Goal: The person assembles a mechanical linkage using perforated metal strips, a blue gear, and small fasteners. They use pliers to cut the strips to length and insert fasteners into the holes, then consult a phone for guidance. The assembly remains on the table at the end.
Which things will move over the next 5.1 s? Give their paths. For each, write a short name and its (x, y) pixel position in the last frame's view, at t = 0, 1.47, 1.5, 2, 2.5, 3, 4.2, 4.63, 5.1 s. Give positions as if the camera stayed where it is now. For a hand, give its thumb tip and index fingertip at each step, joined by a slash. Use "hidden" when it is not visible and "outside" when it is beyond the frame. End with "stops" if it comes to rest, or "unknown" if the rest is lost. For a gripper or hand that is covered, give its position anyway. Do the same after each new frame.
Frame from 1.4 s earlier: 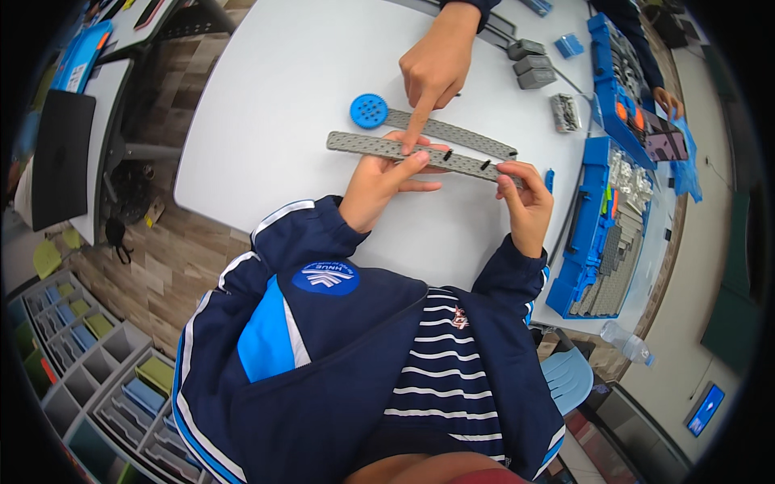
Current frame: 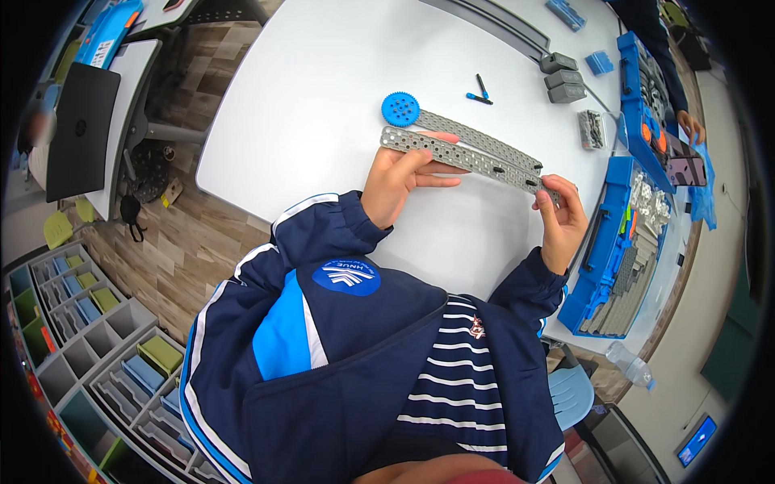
left hand: (432, 149)/(451, 135) (414, 124)/(417, 121) (414, 124)/(417, 120) (415, 123)/(415, 121) stops
right hand: (539, 193)/(546, 180) (670, 173)/(683, 177) (671, 172)/(684, 176) (674, 166)/(687, 168) (671, 158)/(685, 161) (667, 154)/(681, 157) (672, 161)/(686, 165) (671, 159)/(685, 166) (673, 170)/(683, 169)

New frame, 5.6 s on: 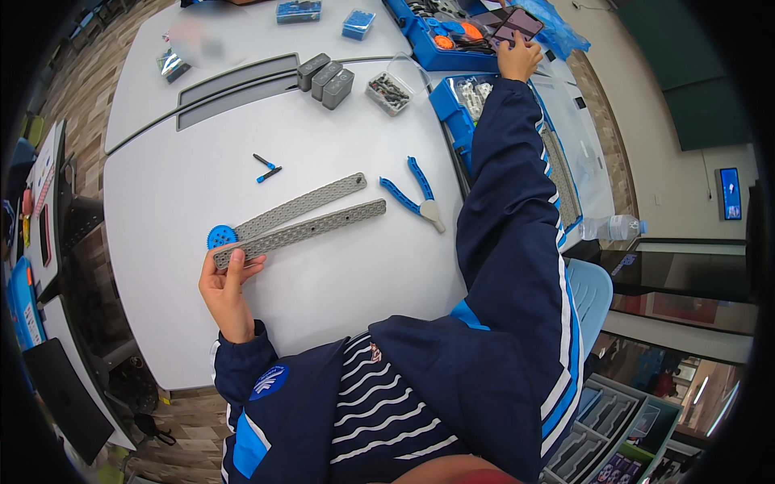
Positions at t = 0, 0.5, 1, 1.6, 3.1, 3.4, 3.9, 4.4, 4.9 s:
right hand: (505, 42)/(514, 31) (493, 37)/(508, 29) (490, 38)/(506, 30) (501, 41)/(513, 34) stops

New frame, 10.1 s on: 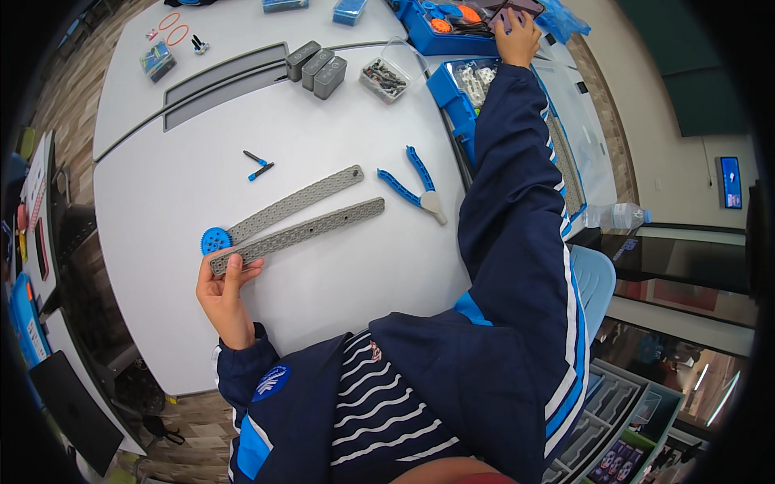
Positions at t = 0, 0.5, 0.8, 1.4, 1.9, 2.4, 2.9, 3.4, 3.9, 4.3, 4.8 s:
gray perforated strip with black pins: (298, 231) (296, 231) (295, 232) (296, 232) (296, 232) (298, 233) (297, 233) (298, 233) (297, 233) (282, 235) (266, 263)
left hand: (234, 255)/(235, 248) (232, 255)/(233, 250) (232, 256)/(233, 250) (232, 256)/(233, 249) (233, 256)/(232, 248) (236, 256)/(235, 248) (235, 256)/(233, 247) (233, 257)/(233, 248) (236, 255)/(237, 250) (232, 254)/(232, 247) (222, 277)/(224, 264)
right hand: (498, 21)/(507, 7) (496, 23)/(506, 9) (497, 22)/(505, 9) (501, 22)/(512, 12) (504, 21)/(514, 9) (502, 21)/(514, 6) (504, 23)/(519, 7) (506, 25)/(521, 11) (513, 23)/(530, 12) outside (291, 65)/(287, 56)

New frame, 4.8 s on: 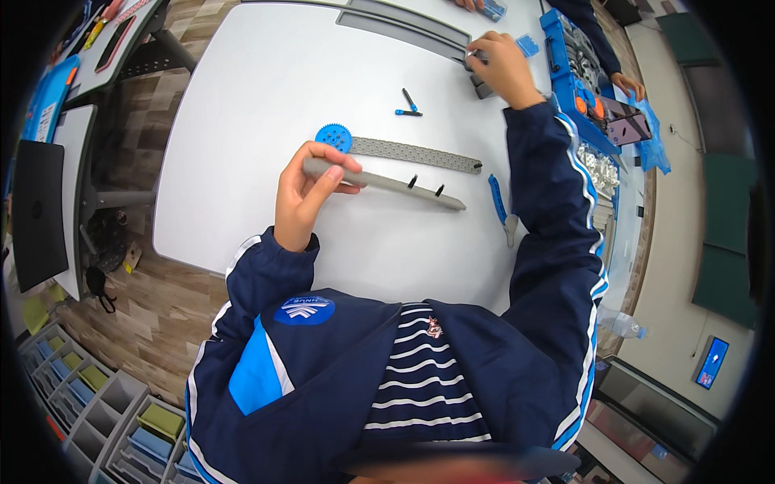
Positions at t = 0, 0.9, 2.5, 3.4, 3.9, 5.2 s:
gray perforated strip with black pins: (387, 183) (391, 174) (388, 180) (385, 175) (377, 175) (372, 175)
small black connector pin: hidden hidden (399, 180) (383, 176) (374, 178) hidden
left hand: (338, 167)/(342, 160) (341, 163)/(350, 159) (350, 176)/(355, 173) stops
right hand: (472, 56)/(471, 48) (459, 55)/(457, 48) (418, 187)/(415, 181) (402, 180)/(397, 175) (390, 180)/(383, 174) (384, 176)/(379, 170)

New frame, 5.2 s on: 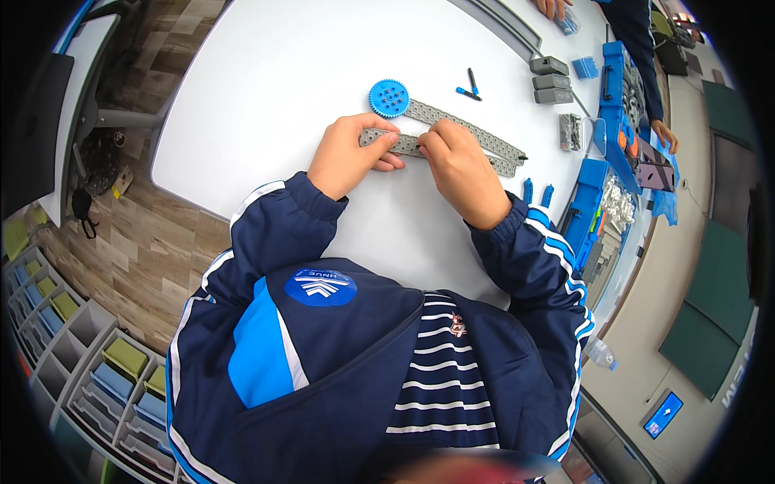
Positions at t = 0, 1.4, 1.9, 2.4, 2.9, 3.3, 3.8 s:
gray perforated strip with black pins: (415, 146) (450, 168) (457, 162) (456, 157) (458, 158) (447, 155) (445, 155)
small black connector pin: hidden (418, 146) (427, 139) (428, 133) (427, 135) (423, 142) (418, 144)
left hand: (395, 136)/(398, 138) (388, 125)/(395, 133) (402, 146)/(404, 128) (403, 143)/(404, 124) (405, 145)/(405, 124) (400, 151)/(404, 127) (398, 151)/(400, 128)
right hand: (429, 151)/(426, 144) (492, 191)/(498, 185) (511, 193)/(515, 184) (516, 192)/(519, 180) (517, 192)/(522, 179) (486, 195)/(497, 183) (475, 188)/(482, 174)

